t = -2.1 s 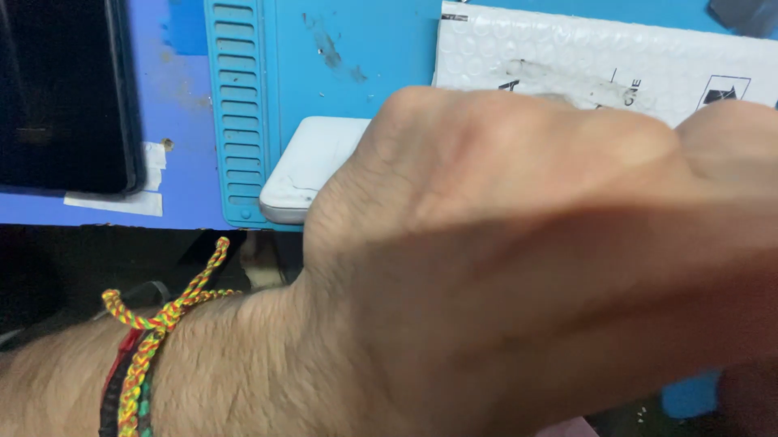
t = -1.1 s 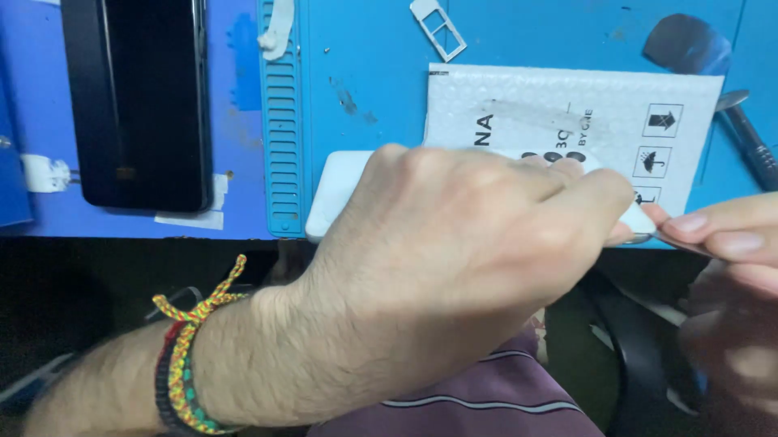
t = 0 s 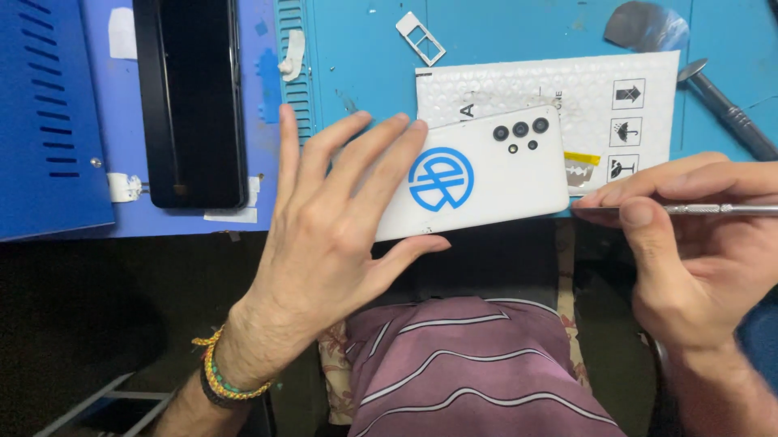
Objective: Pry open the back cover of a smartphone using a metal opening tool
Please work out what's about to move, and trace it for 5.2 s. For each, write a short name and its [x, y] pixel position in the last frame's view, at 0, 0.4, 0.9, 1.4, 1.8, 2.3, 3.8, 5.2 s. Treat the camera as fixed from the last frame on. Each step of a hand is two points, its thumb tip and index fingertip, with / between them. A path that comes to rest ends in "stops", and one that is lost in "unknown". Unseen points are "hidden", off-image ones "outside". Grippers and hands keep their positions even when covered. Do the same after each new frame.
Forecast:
white smartphone with blue logo: [456, 176] [462, 160] [576, 54] [581, 141] [601, 146] [604, 159] [554, 146] [552, 137]
thin metal opening tool: [693, 210] outside [679, 112] [756, 147] [753, 172] hidden hidden hidden
left hand: [453, 242]/[418, 133] [447, 222]/[425, 84] [631, 18]/[547, 11] [475, 139]/[451, 38] [515, 135]/[543, 110] [515, 124]/[525, 120] [478, 131]/[451, 99] [488, 127]/[498, 134]
right hand: [636, 193]/[684, 193] [710, 195]/[748, 179] [579, 161]/[631, 78] [641, 160]/[662, 144] [639, 169]/[650, 155] [633, 167]/[636, 166] [597, 218]/[620, 174] unknown

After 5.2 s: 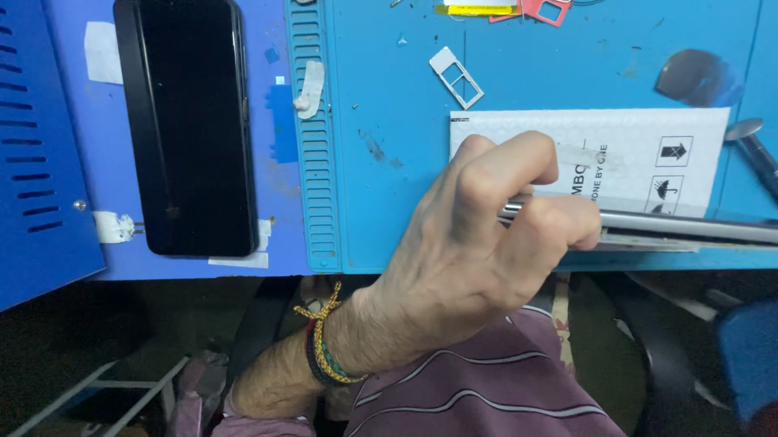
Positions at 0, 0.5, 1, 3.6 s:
white smartphone with blue logo: [644, 227] [620, 232] [617, 234] [609, 226]
thin metal opening tool: hidden [710, 220] [740, 211] [619, 263]
left hand: [555, 193]/[581, 219] [544, 201]/[569, 221] [541, 202]/[561, 226] [530, 192]/[529, 187]

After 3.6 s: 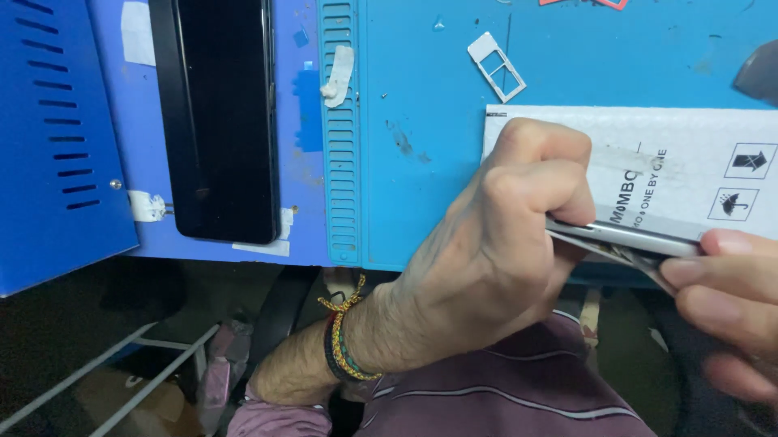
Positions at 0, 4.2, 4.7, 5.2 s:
thin metal opening tool: [663, 279] hidden [729, 265] [694, 261]
left hand: [569, 205]/[569, 204] [594, 206]/[609, 224] [587, 216]/[603, 230] [583, 217]/[606, 236]

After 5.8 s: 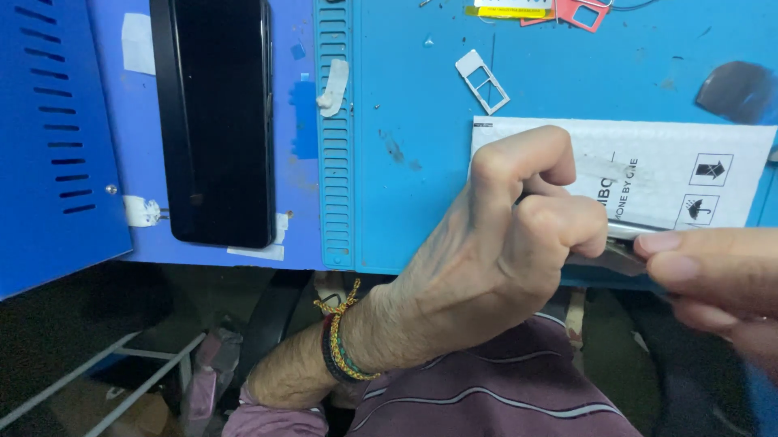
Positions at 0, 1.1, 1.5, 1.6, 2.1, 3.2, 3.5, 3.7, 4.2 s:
thin metal opening tool: [638, 256] [632, 250] [657, 279] [664, 286] [629, 260] [669, 257] [675, 271] [669, 262] [683, 256]
left hand: [560, 204]/[582, 222] [573, 210]/[586, 220] [557, 207]/[583, 223] [555, 220]/[586, 230] [561, 221]/[565, 257] [541, 200]/[561, 217] [542, 208]/[570, 223] [547, 214]/[571, 225] [554, 209]/[574, 227]
right hand: [697, 322]/[661, 261] [690, 283]/[654, 244] unknown

